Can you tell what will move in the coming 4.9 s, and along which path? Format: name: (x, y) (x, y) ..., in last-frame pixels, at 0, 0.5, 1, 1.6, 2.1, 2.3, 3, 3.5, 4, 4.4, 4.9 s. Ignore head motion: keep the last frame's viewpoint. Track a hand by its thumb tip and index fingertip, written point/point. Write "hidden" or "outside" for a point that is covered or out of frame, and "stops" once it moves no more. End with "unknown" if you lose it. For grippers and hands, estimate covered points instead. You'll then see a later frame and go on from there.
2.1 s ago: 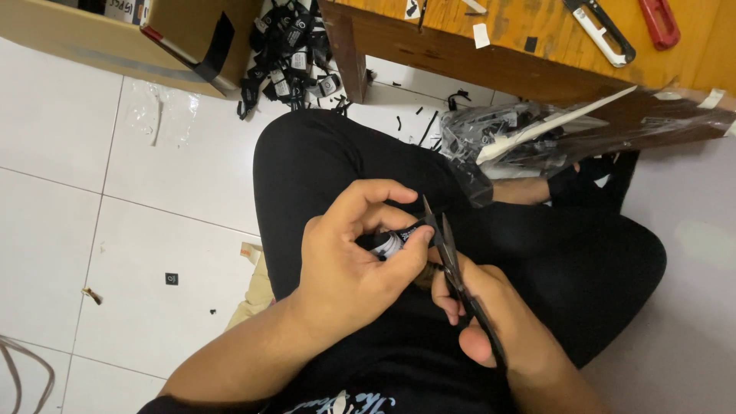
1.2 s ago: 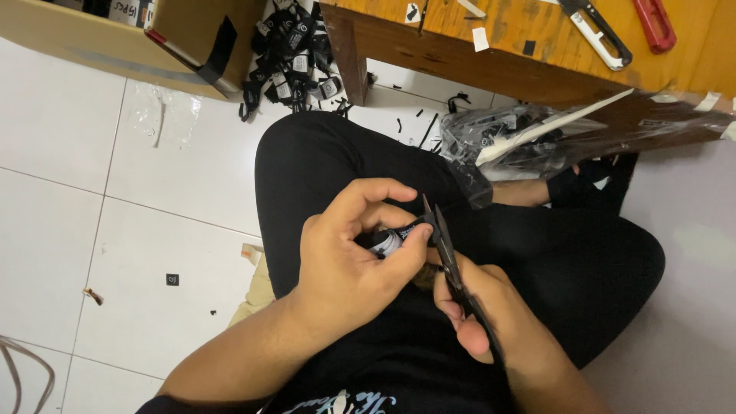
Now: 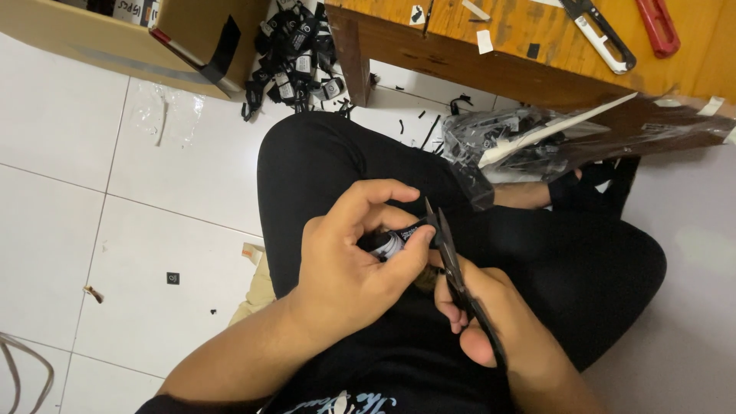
large black scissors: (460, 286) (459, 287) (458, 286) (455, 283) (455, 281) (465, 280) (460, 287) (465, 286) (546, 251) outside (723, 14)
bunch of black and white fabric labels: (394, 240) (393, 239) (390, 238) (389, 237) (389, 237) (391, 239) (396, 247) (398, 244) (403, 243) (414, 221) (456, 211)
left hand: (425, 235)/(410, 192) (425, 231)/(408, 192) (423, 230)/(406, 192) (421, 229)/(405, 190) (417, 229)/(403, 189) (417, 233)/(403, 193) (427, 241)/(415, 196) (424, 239)/(417, 199) (422, 240)/(422, 227) (424, 226)/(429, 213) (452, 237)/(448, 196)
right hand: (487, 349)/(413, 258) (480, 341)/(414, 257) (468, 337)/(413, 263) (459, 334)/(416, 262) (451, 334)/(418, 263) (477, 342)/(422, 259) (476, 346)/(417, 266) (484, 347)/(419, 259) (513, 249)/(559, 202) (721, 149)/outside (733, 37)/outside

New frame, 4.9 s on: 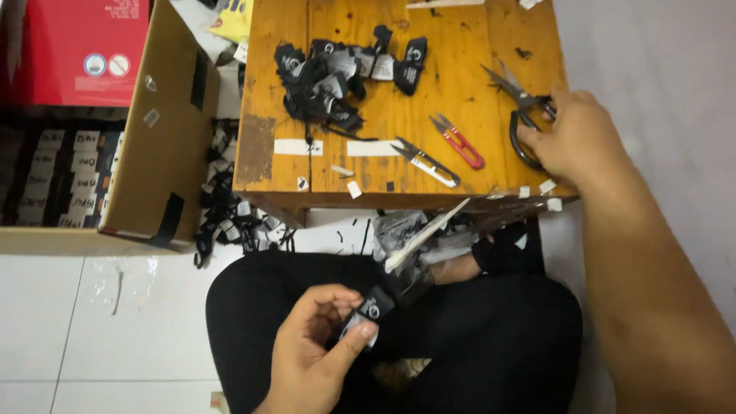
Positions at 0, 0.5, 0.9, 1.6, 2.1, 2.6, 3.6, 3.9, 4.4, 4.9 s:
black and white thread snips: (427, 163) (427, 163) (427, 157) (416, 321) (420, 353) (405, 368) (396, 361) stops
bunch of black and white fabric labels: (366, 313) (359, 316) (355, 337) (333, 334) (344, 358) (338, 355) (335, 357) stops
left hand: (369, 334)/(356, 303) (375, 336)/(366, 314) (364, 343)/(354, 314) (349, 333)/(350, 325) (361, 359)/(362, 355) (355, 357)/(359, 355) (351, 358)/(354, 353) stops
right hand: (528, 135)/(553, 97) (512, 127)/(527, 99) (425, 170)/(431, 140) (425, 326)/(390, 306) (426, 353)/(394, 338) (410, 361)/(384, 372) (400, 360)/(383, 374) (400, 361)/(383, 372) stops

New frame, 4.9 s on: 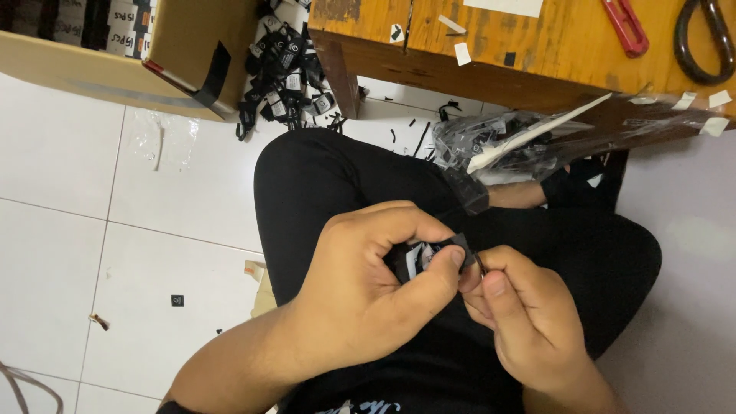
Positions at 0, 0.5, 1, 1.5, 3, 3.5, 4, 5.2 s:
black and white thread snips: (483, 275) (485, 275) (483, 270) (481, 269) (478, 263) stops
right hand: (488, 278)/(456, 283) (490, 276)/(459, 275) (486, 274)/(459, 273) (482, 273)/(455, 272) (482, 267)/(457, 271) (479, 267)/(455, 272) (488, 265)/(460, 264) (485, 264)/(455, 263)

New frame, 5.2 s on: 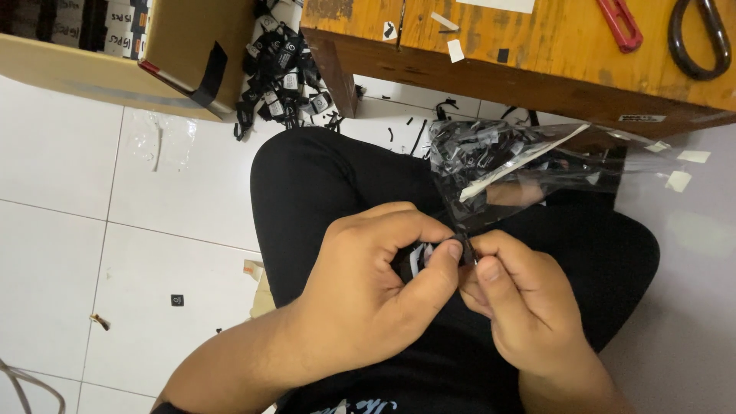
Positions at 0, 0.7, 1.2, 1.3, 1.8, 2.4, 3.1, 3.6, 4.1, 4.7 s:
black and white thread snips: (474, 260) (477, 255) (473, 256) (477, 252) (470, 256) (510, 235) (515, 246) (532, 241) (547, 236) (518, 245)
bunch of black and white fabric labels: (425, 255) (427, 256) (426, 258) (425, 257) (426, 259) (438, 237) (451, 225) (458, 224) (477, 237) (450, 232)
left hand: (449, 256)/(453, 254) (452, 257)/(455, 255) (450, 258)/(452, 256) (448, 257)/(450, 256) (450, 262)/(453, 258) (453, 236)/(454, 234) (451, 232)/(462, 208) (449, 237)/(454, 220) (457, 249)/(477, 256) (452, 246)/(442, 232)
right hand: (483, 264)/(454, 263) (484, 260)/(455, 265) (478, 262)/(453, 267) (483, 258)/(458, 267) (474, 261)/(451, 265) (500, 248)/(479, 234) (474, 239)/(479, 229) (495, 230)/(497, 211) (490, 235)/(508, 219) (457, 243)/(473, 236)

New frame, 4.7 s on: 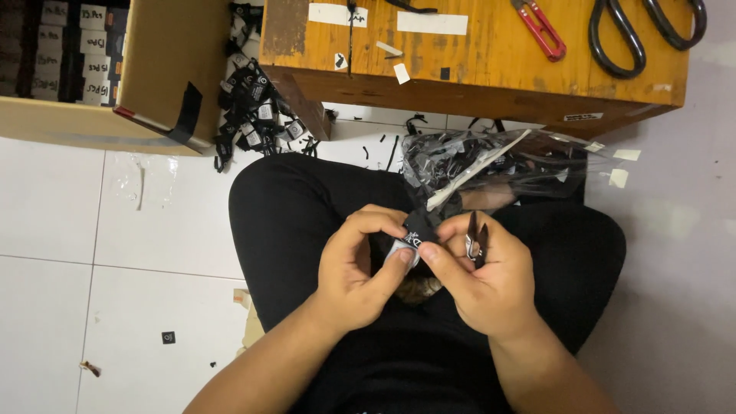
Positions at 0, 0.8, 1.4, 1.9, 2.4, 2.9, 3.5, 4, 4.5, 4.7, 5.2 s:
black and white thread snips: (476, 244) (483, 257) (469, 252) (459, 242) (458, 259) (443, 267) (436, 262) stops
bunch of black and white fabric labels: (413, 239) (407, 242) (401, 243) (393, 247) (391, 252) (391, 264) stops
left hand: (414, 251)/(403, 239) (408, 247)/(408, 233) (403, 249)/(413, 224) (405, 248)/(407, 233) (407, 252)/(414, 245) (412, 261)/(420, 250) (413, 260)/(419, 256) stops
right hand: (422, 248)/(436, 241) (425, 251)/(445, 237) (420, 249)/(429, 232) (421, 248)/(422, 230) (474, 246)/(430, 255) (452, 260)/(425, 279) (442, 264)/(416, 270) (440, 264)/(416, 275) (436, 264)/(418, 280) (442, 262)/(420, 277) (439, 265)/(414, 272)

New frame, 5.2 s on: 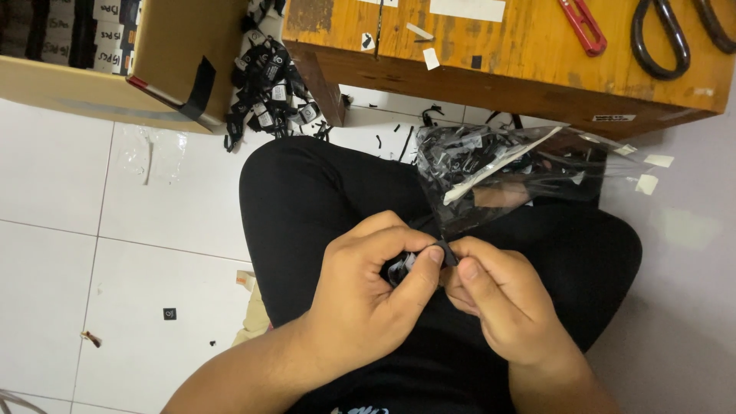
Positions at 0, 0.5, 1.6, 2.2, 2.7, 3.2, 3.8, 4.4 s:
black and white thread snips: (454, 258) (456, 259) (527, 249) (518, 252) (496, 230) (521, 240) (475, 273) (471, 272)
bunch of black and white fabric labels: (409, 265) (410, 264) (451, 253) (440, 262) (446, 251) (428, 262) (418, 263) (420, 268)
left hand: (434, 258)/(440, 257) (433, 258)/(439, 255) (437, 286)/(438, 280) (441, 266)/(435, 234) (438, 279)/(434, 270) (442, 262)/(443, 244) (441, 260)/(444, 250) (441, 264)/(444, 266)
right hand: (462, 265)/(433, 270) (467, 260)/(445, 279) (478, 263)/(487, 242) (467, 266)/(478, 253) (466, 240)/(462, 233) (504, 251)/(479, 233) (492, 267)/(450, 278) (484, 266)/(467, 302)

